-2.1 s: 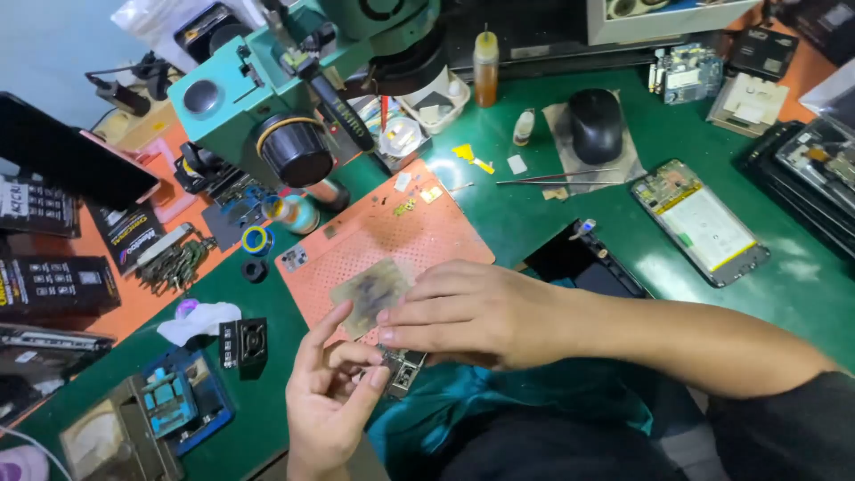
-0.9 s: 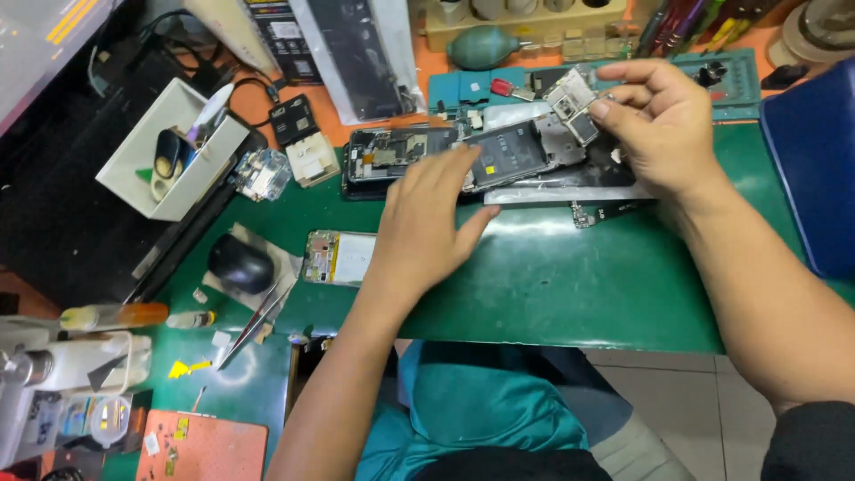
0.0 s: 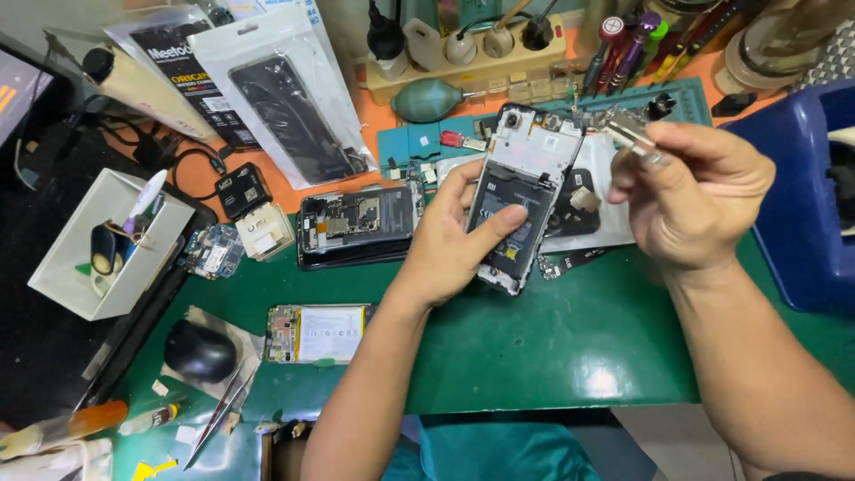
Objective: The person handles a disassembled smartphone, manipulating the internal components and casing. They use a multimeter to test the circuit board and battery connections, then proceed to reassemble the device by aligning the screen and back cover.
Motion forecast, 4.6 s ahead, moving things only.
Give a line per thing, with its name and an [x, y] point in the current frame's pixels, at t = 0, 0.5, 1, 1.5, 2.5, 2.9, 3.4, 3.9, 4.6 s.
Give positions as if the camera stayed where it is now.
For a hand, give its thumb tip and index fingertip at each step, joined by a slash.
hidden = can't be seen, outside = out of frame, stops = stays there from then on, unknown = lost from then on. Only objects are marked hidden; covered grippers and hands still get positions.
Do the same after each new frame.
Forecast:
small phone motherboard: [628, 132] [569, 151] [523, 178] [517, 182] [517, 186] [511, 185] [514, 194] [514, 200] [507, 205]
opened smartphone with black battery: [522, 198] [510, 214] [508, 211] [503, 205] [501, 208] [498, 208] [496, 209] [496, 213] [501, 230]
left hand: [518, 211]/[504, 165] [512, 229]/[500, 184] [505, 226]/[501, 186] [481, 202]/[501, 194] [485, 203]/[501, 201] [481, 202]/[494, 208] [480, 199]/[487, 215] [479, 201]/[483, 225] [499, 213]/[501, 201]
right hand: [650, 154]/[655, 134] [580, 177]/[616, 111] [553, 177]/[564, 166] [547, 175]/[558, 161] [543, 167]/[558, 164] [541, 171]/[553, 162] [545, 182]/[558, 171] [542, 189]/[558, 178] [536, 192]/[539, 184]

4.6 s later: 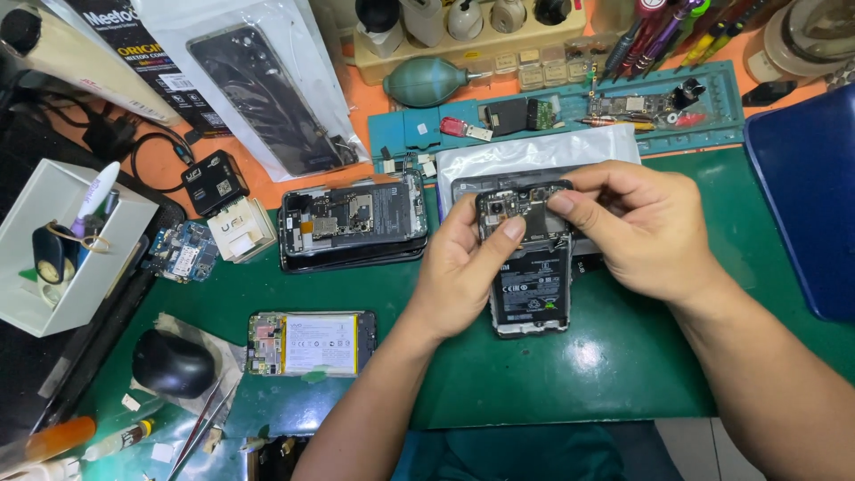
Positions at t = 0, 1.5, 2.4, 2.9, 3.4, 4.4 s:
small phone motherboard: [524, 215] [468, 181] [455, 175] [449, 176] [457, 185] [465, 174]
opened smartphone with black battery: [528, 258] [495, 226] [485, 216] [479, 214] [483, 218] [496, 218]
left hand: [517, 226]/[516, 211] [440, 200]/[491, 183] [456, 205]/[471, 162] [463, 210]/[466, 176] [470, 219]/[478, 183] [426, 211]/[480, 162]
right hand: [556, 200]/[559, 190] [485, 281]/[484, 212] [481, 292]/[470, 206] [484, 283]/[488, 187] [488, 258]/[497, 189] [497, 286]/[509, 182]

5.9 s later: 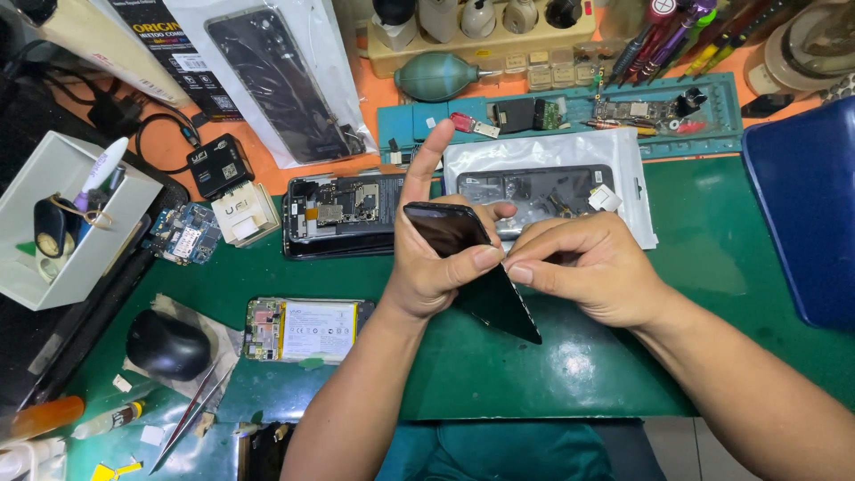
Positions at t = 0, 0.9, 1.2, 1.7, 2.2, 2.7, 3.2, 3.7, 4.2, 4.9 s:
opened smartphone with black battery: [478, 270] [470, 268] [470, 268] [470, 268] [470, 268] [470, 269] [470, 268] [470, 269] [470, 269] [467, 233]
left hand: [498, 251]/[445, 126] [487, 245]/[437, 129] [484, 244]/[436, 131] [485, 245]/[437, 130] [485, 245]/[435, 132] [485, 245]/[437, 131] [484, 246]/[439, 135] [485, 245]/[440, 136] [483, 245]/[440, 136] [448, 184]/[412, 132]
right hand: [515, 273]/[508, 272] [526, 262]/[521, 259] [526, 262]/[519, 257] [525, 263]/[519, 258] [524, 264]/[520, 257] [524, 264]/[520, 258] [525, 264]/[519, 256] [524, 265]/[518, 261] [522, 263]/[518, 260] [522, 245]/[510, 219]

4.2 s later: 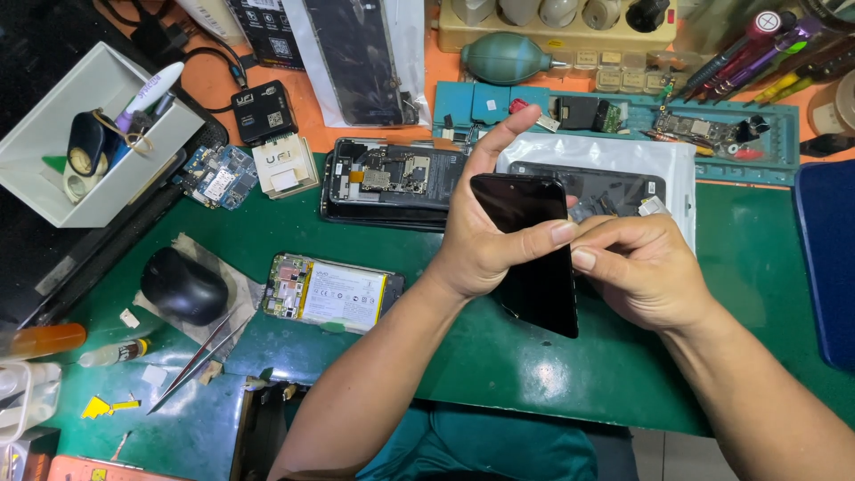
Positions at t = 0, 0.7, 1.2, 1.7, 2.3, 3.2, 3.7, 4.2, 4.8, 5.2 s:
opened smartphone with black battery: [532, 255] [530, 220] [528, 217] [537, 270] [538, 271] [537, 270] [535, 270] [535, 270] [536, 271] [531, 261]
left hand: [569, 229]/[533, 113] [534, 164]/[495, 107] [537, 165]/[504, 123] [570, 249]/[537, 113] [571, 251]/[543, 117] [572, 252]/[545, 126] [571, 250]/[546, 127] [571, 250]/[545, 128] [571, 249]/[547, 130] [540, 233]/[504, 106]
right hand: [578, 259]/[574, 255] [581, 241]/[570, 213] [574, 237]/[564, 220] [582, 283]/[572, 269] [575, 284]/[570, 264] [580, 286]/[566, 263] [580, 286]/[563, 259] [580, 286]/[561, 261] [580, 286]/[566, 264] [582, 259]/[543, 251]

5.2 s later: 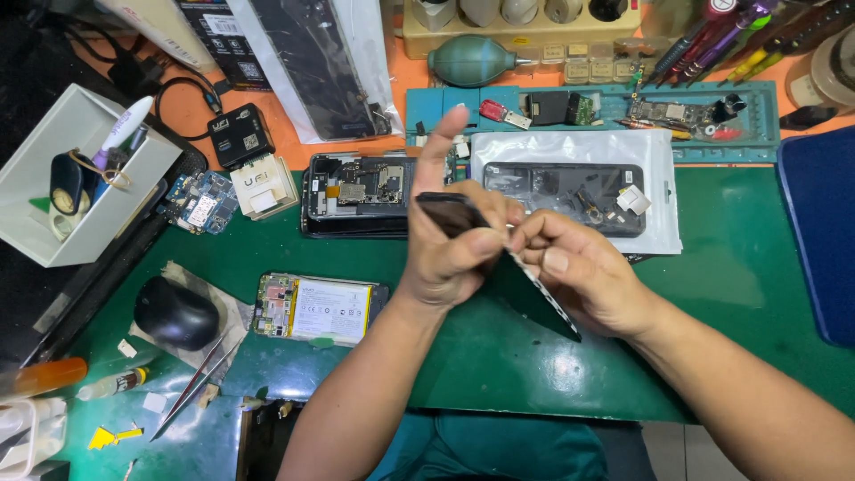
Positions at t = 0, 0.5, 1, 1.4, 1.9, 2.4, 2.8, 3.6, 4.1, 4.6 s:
small phone motherboard: hidden [358, 228] [369, 242] [379, 229] [429, 236] hidden hidden hidden hidden hidden
opened smartphone with black battery: [500, 265] [399, 283] [401, 290] [403, 278] [445, 282] [466, 263] [493, 245] [497, 265] [502, 258] [496, 254]
left hand: [498, 238]/[460, 112] [323, 207]/[370, 102] [294, 254]/[412, 129] [293, 234]/[412, 167] [361, 235]/[452, 198] [418, 244]/[457, 173] [511, 215]/[462, 101] [526, 237]/[480, 115] [524, 220]/[472, 117] [517, 204]/[460, 117]
right hand: [550, 258]/[516, 252] [488, 345]/[466, 342] [478, 350]/[462, 349] [471, 338]/[466, 345] [502, 378]/[477, 258] [475, 336]/[474, 248] [518, 292]/[510, 255] [538, 278]/[522, 269] [544, 259]/[530, 260] [540, 244]/[555, 282]

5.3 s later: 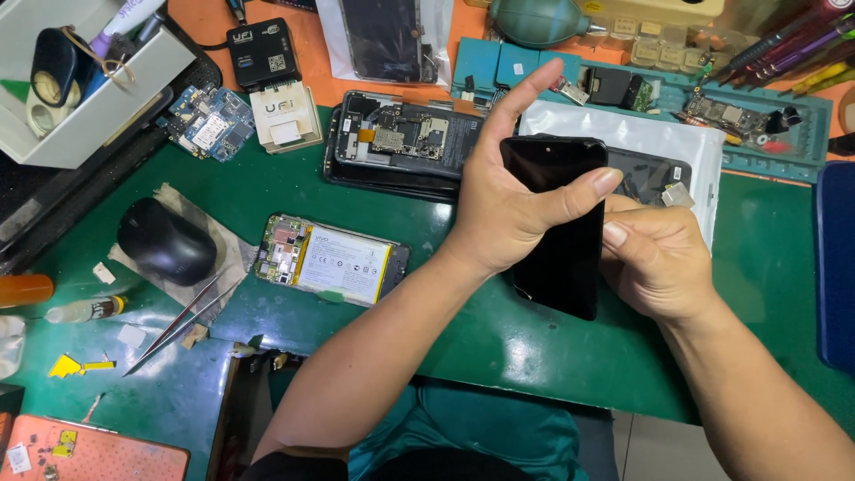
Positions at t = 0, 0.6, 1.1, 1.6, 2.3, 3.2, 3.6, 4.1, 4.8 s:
small phone motherboard: hidden hidden hidden hidden hidden hidden [585, 119] [626, 149] [615, 165]
opened smartphone with black battery: [557, 227] [557, 229] [557, 229] [557, 229] [556, 229] [546, 220] [602, 180] [619, 207] [600, 226]
left hand: [607, 176]/[556, 73] [609, 178]/[559, 71] [609, 181]/[559, 73] [608, 178]/[558, 72] [608, 178]/[558, 72] [576, 183]/[515, 54] [521, 143]/[643, 123] [566, 146]/[682, 175] [555, 156]/[640, 173]
right hand: [606, 229]/[611, 267] [604, 229]/[613, 269] [607, 228]/[614, 270] [604, 229]/[617, 270] [604, 228]/[613, 269] [587, 303]/[557, 226] [569, 258]/[623, 175] [620, 306]/[628, 286] [650, 216]/[697, 208]

